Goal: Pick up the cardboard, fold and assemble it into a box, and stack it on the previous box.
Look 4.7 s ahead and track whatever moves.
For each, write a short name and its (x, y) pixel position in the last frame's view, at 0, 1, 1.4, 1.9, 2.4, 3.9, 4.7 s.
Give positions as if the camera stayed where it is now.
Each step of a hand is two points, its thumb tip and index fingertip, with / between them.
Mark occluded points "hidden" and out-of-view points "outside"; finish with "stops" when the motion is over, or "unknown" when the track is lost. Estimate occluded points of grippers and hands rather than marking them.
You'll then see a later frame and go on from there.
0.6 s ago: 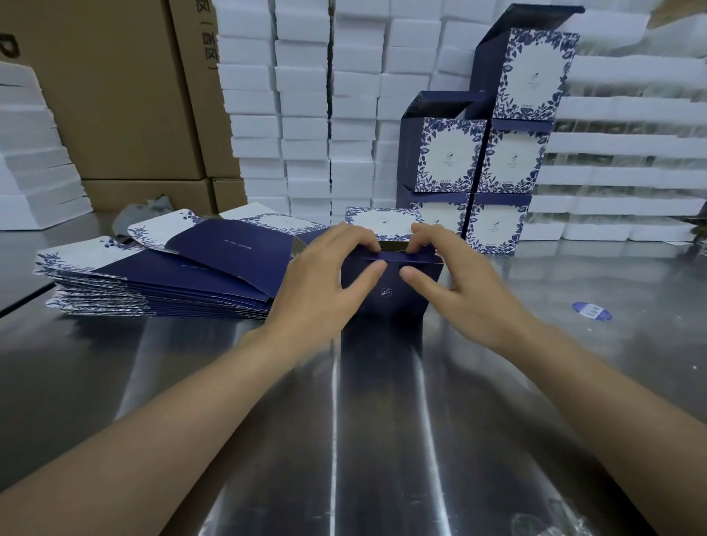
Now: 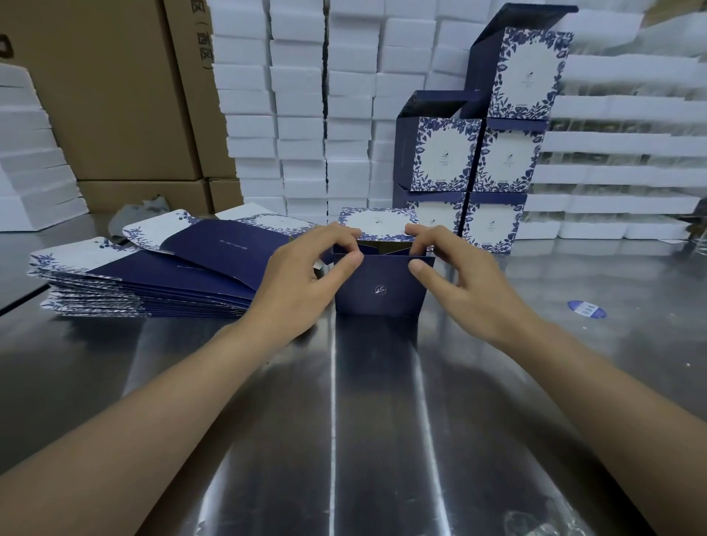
navy and white floral cardboard box: (380, 269) (381, 272) (371, 271) (379, 259) (386, 278) (381, 280) (370, 331)
left hand: (352, 256)/(355, 258) (355, 258)/(356, 234) (341, 248)/(344, 214) (364, 214)/(359, 175) (335, 240)/(368, 232) (356, 255)/(362, 237) (329, 252)/(343, 250)
right hand: (413, 262)/(415, 260) (421, 263)/(414, 237) (427, 266)/(399, 221) (369, 314)/(373, 193) (411, 257)/(436, 186) (423, 253)/(424, 252) (428, 303)/(385, 269)

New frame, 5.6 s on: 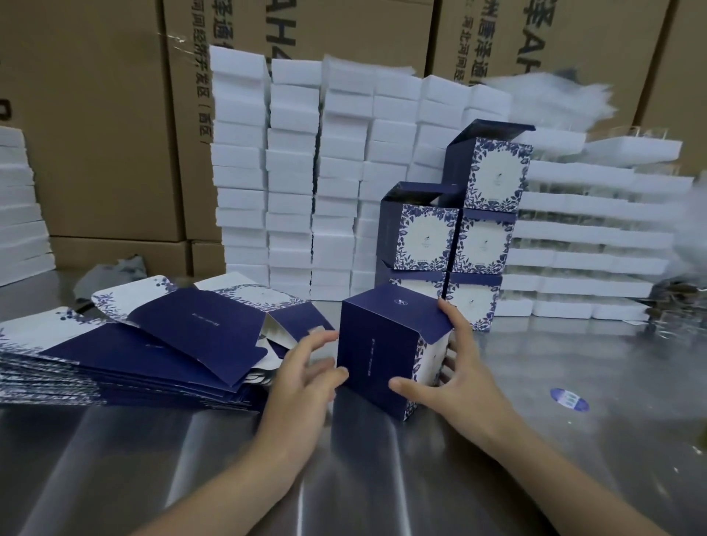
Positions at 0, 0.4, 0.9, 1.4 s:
navy and white floral cardboard box: (393, 348) (427, 94) (417, 167) (422, 165)
left hand: (343, 360)/(341, 328) (345, 380)/(352, 342) (352, 364)/(328, 299) unknown
right hand: (391, 387)/(438, 299) (407, 108)/(492, 37) (393, 169)/(454, 125) (399, 163)/(458, 128)

